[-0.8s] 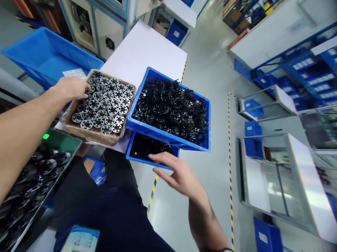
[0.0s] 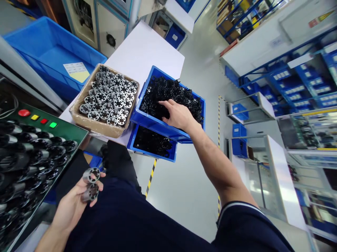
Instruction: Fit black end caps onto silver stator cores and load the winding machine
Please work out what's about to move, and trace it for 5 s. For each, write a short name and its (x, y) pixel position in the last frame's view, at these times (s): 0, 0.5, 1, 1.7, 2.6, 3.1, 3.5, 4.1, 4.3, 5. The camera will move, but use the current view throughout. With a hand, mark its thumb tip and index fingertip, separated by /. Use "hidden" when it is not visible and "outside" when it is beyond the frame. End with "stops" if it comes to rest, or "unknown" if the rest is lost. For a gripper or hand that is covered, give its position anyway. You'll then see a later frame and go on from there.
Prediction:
silver stator core: (92, 175) (99, 183) (99, 184) (100, 184) (101, 187) (99, 188) (90, 189) (86, 191) (85, 194) (71, 188)
silver stator core: (90, 192) (94, 204) (95, 205) (96, 203) (97, 206) (96, 206) (93, 205) (89, 213) (88, 215) (85, 204)
black pronged end cap: hidden hidden hidden hidden hidden (164, 116) (172, 120) (96, 192) (97, 191) (80, 187)
black pronged end cap: hidden hidden hidden hidden hidden hidden (179, 123) (104, 217) (107, 210) (120, 194)
left hand: (89, 184)/(96, 179) (101, 193)/(105, 187) (101, 192)/(105, 188) (98, 181)/(103, 190) (100, 181)/(107, 177) (98, 180)/(105, 180) (82, 180)/(99, 180) (79, 188)/(100, 171) (82, 195)/(100, 174) (71, 181)/(87, 178)
right hand: (164, 118)/(160, 102) (164, 108)/(163, 100) (159, 106)/(158, 99) (161, 104)/(157, 99) (167, 99)/(160, 97) (163, 122)/(155, 114) (165, 124)/(168, 107) (97, 203)/(88, 188) (93, 204)/(92, 186) (110, 187)/(95, 185)

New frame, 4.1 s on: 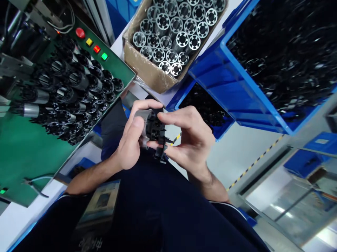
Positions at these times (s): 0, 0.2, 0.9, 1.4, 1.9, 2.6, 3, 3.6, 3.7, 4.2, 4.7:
silver stator core: (143, 122) (142, 124) (127, 114) (131, 111) (133, 111) (134, 113) (133, 112) (132, 112) (132, 106) (141, 133) (140, 132)
silver stator core: (144, 143) (144, 144) (138, 134) (142, 131) (136, 130) (138, 131) (142, 130) (148, 128) (145, 136) (142, 144) (140, 144)
black pronged end cap: (155, 126) (155, 126) (135, 116) (141, 111) (139, 110) (141, 111) (138, 109) (133, 105) hidden hidden hidden
black pronged end cap: (162, 153) (164, 148) (175, 140) (160, 135) (145, 130) (147, 130) (146, 130) (148, 116) (151, 120) hidden hidden
left hand: (143, 113)/(157, 108) (143, 122)/(159, 110) (130, 104)/(139, 112) (135, 101)/(144, 105) (123, 89)/(141, 103) (127, 95)/(141, 105) unknown
right hand: (148, 138)/(154, 115) (146, 138)/(153, 118) (161, 130)/(149, 121) (149, 131)/(160, 133) (147, 144)/(144, 126) (147, 142)/(146, 122) (145, 142)/(143, 130) (142, 138)/(147, 122) (140, 143)/(143, 126) (193, 113)/(190, 110) (201, 116)/(200, 107)

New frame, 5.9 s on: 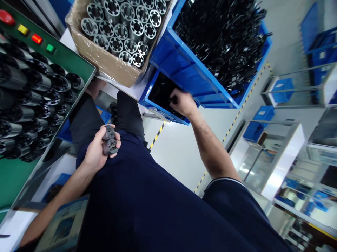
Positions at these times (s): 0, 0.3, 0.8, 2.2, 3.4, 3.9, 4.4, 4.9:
silver stator core: (109, 134) (114, 140) (101, 150) (49, 171) outside outside outside (2, 121)
silver stator core: (110, 147) (116, 159) (101, 185) (69, 199) outside outside hidden hidden
black ring end cap: (174, 100) (178, 101) (109, 154) (63, 165) outside outside outside outside
black ring end cap: hidden (185, 102) (129, 180) (125, 154) outside outside hidden hidden
left hand: (108, 124)/(113, 127) (108, 132)/(121, 134) (76, 160)/(109, 143) (15, 187)/(56, 161) outside outside outside (12, 124)/outside
right hand: (172, 103)/(168, 98) (173, 101)/(176, 95) (103, 187)/(85, 173) (131, 152)/(124, 155) outside outside outside (17, 130)/(27, 136)

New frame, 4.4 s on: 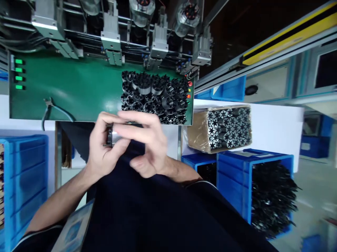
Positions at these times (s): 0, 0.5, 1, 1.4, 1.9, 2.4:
silver stator core: (116, 135) (155, 100) (154, 102) (145, 102) stops
black ring end cap: (139, 115) (156, 98) (155, 101) (145, 101) stops
cutting pliers with teal handles: (52, 109) (52, 109) (52, 109) (52, 109) (49, 109) (110, 130)
left hand: (132, 137)/(124, 123) (165, 111)/(161, 96) (165, 111)/(157, 97) (144, 110)/(129, 88) (48, 105)/(43, 116) (85, 144)/(100, 137)
right hand: (117, 162)/(104, 128) (187, 129)/(177, 130) (171, 128)/(165, 129) (144, 146)/(140, 144) (165, 94)/(159, 88) (89, 144)/(94, 117)

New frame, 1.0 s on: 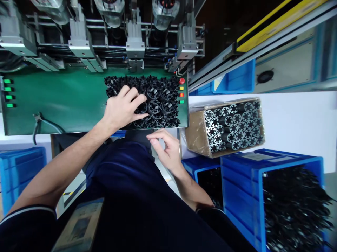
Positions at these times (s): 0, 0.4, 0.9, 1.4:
silver stator core: (140, 107) (127, 110) stops
black ring end cap: (141, 106) (127, 108) stops
cutting pliers with teal handles: (41, 122) (41, 122) (40, 124) (93, 141)
left hand: (150, 117)/(141, 102) (117, 122)/(104, 98) (31, 123)/(31, 132) (50, 167)/(78, 152)
right hand: (151, 138)/(146, 139) (127, 157)/(124, 156) (136, 102)/(130, 97) (65, 162)/(72, 132)

